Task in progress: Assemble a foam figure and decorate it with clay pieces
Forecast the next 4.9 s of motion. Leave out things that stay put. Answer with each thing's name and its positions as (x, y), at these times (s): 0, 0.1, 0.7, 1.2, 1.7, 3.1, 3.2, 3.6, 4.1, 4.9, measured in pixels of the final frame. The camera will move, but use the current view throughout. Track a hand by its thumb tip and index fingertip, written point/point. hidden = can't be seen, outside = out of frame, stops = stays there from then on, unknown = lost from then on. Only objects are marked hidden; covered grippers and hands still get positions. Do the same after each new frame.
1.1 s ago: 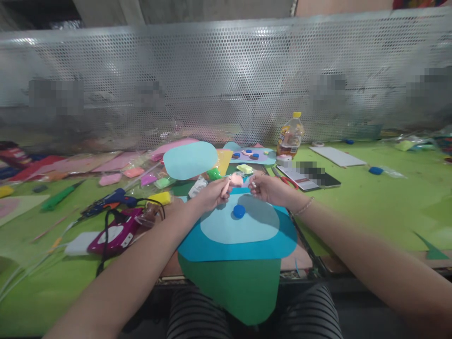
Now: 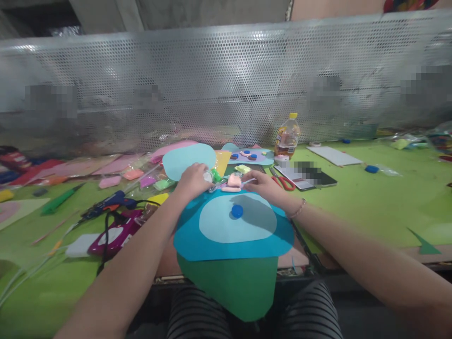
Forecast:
white clay packet: (208, 176) (216, 176) (234, 190) (231, 188) (228, 186) (181, 196) stops
bright pink clay packet: hidden hidden hidden hidden hidden (194, 176) (195, 175) (196, 177) (193, 178) (217, 181)
left hand: (215, 186)/(209, 174) (222, 186)/(218, 175) (243, 193)/(244, 177) (234, 194)/(240, 181) (227, 189)/(231, 187) (188, 183)/(192, 175) (188, 184)/(192, 175) (191, 184)/(194, 174) (192, 178)/(189, 172) (214, 180)/(212, 179)
right hand: (243, 187)/(243, 183) (242, 184)/(245, 182) (242, 188)/(234, 189) (237, 198)/(227, 195) (244, 194)/(231, 194) (245, 198)/(237, 200) (245, 199)/(237, 200) (245, 199)/(237, 201) (246, 198)/(238, 201) (243, 192)/(231, 187)

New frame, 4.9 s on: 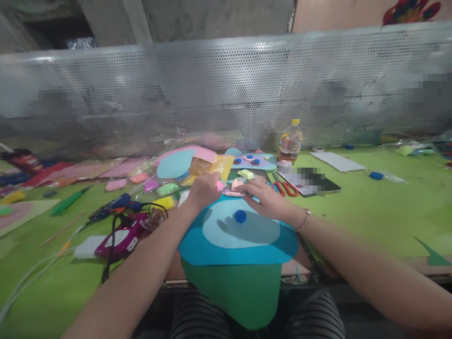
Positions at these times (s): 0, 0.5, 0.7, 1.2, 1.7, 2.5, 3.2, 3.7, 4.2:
bright pink clay packet: (220, 186) (231, 190) (236, 190) (239, 194) (238, 194) (235, 192) (237, 194) (239, 196) (238, 191)
left hand: (218, 185)/(216, 183) (233, 190)/(227, 190) (238, 192)/(234, 185) (236, 193)/(237, 194) (239, 196)/(237, 193) (244, 195)/(237, 191) (244, 197)/(238, 191) (241, 198)/(239, 193) (241, 196)/(237, 188)
right hand: (247, 197)/(235, 192) (243, 192)/(236, 192) (242, 192)/(239, 190) (242, 196)/(243, 199) (241, 197)/(241, 198) (261, 179)/(260, 177) (247, 190)/(243, 192) (244, 197)/(242, 199) (249, 187)/(252, 190)

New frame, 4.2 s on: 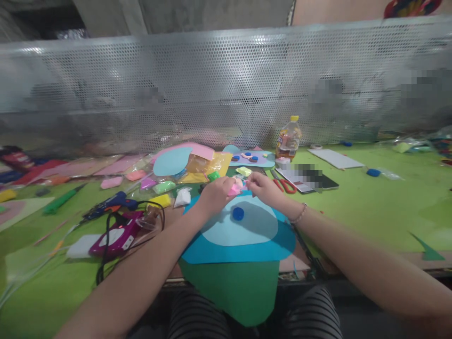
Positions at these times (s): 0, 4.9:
bright pink clay packet: (235, 188) (194, 182)
right hand: (247, 185)/(250, 188) (243, 194)/(236, 159)

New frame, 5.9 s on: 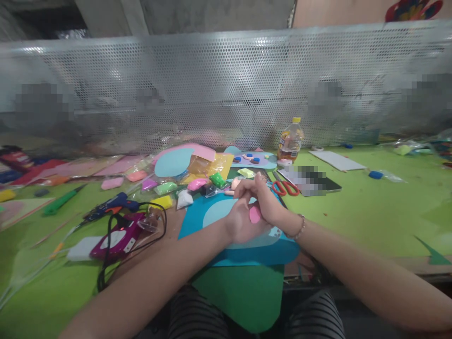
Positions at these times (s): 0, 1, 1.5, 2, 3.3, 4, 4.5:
peach clay roll: (230, 192) (230, 192) (230, 192) hidden (235, 193) (233, 183) (240, 189)
flat pink clay piece: (254, 215) (235, 202) (242, 187) (244, 186) (249, 185) (250, 187) (249, 195)
left hand: (258, 188)/(273, 195) (225, 172)/(246, 188) (239, 178)/(243, 181) (247, 188)/(245, 194) (231, 195)/(229, 194) (233, 187)/(232, 184) (245, 197)/(241, 187)
right hand: (256, 174)/(240, 197) (236, 203)/(236, 205) (242, 186)/(243, 189) (244, 184)/(246, 190) (249, 178)/(249, 180) (248, 183)/(249, 185) (245, 193)/(244, 192)

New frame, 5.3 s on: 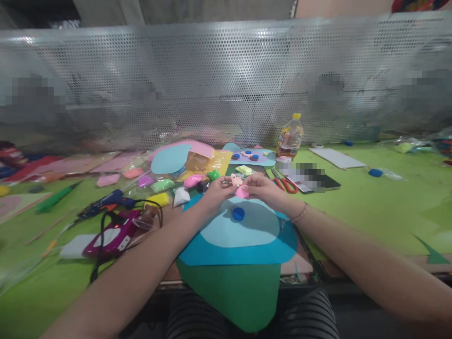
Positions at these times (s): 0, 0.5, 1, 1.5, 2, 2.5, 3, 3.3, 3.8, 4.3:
peach clay roll: (236, 184) (236, 187) (238, 189) (239, 188) (241, 190) (241, 190) (240, 191) (236, 190) (233, 189) (239, 193)
flat pink clay piece: (242, 192) (242, 187) (245, 190) (246, 190) (246, 188) (245, 188) (245, 190) (241, 185) (237, 184) (243, 191)
left hand: (242, 186)/(234, 183) (243, 186)/(239, 183) (239, 184)/(233, 177) (241, 186)/(237, 185) (247, 188)/(246, 188) (246, 185)/(245, 187) (246, 186)/(244, 188) (241, 183)/(239, 186) (237, 180)/(234, 186) (245, 188)/(244, 190)
right hand: (241, 189)/(244, 188) (241, 187)/(241, 184) (242, 186)/(243, 188) (244, 186)/(240, 183) (244, 183)/(248, 182) (244, 183)/(245, 183) (245, 186)/(243, 183) (263, 166)/(260, 168) (263, 181)/(258, 182) (246, 190)/(247, 194)

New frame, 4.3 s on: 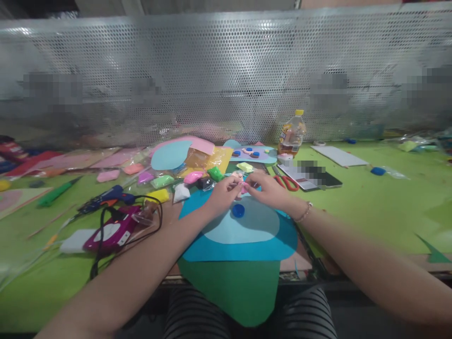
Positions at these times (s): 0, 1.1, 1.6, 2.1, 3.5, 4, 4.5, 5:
peach clay roll: (239, 190) (231, 185) (222, 179) (214, 172) hidden hidden hidden hidden
flat pink clay piece: (244, 188) (235, 178) (225, 173) (214, 165) (231, 197) stops
left hand: (246, 185)/(245, 187) (235, 177)/(232, 183) (225, 173)/(221, 179) (216, 165)/(214, 171) (232, 188)/(229, 193) (233, 188)/(234, 187) (233, 191)/(235, 180) (233, 192)/(236, 181)
right hand: (246, 187)/(248, 192) (255, 185)/(250, 189) (263, 184)/(261, 186) (237, 182)/(234, 182) (248, 179)/(254, 178) (247, 182)/(252, 180) stops

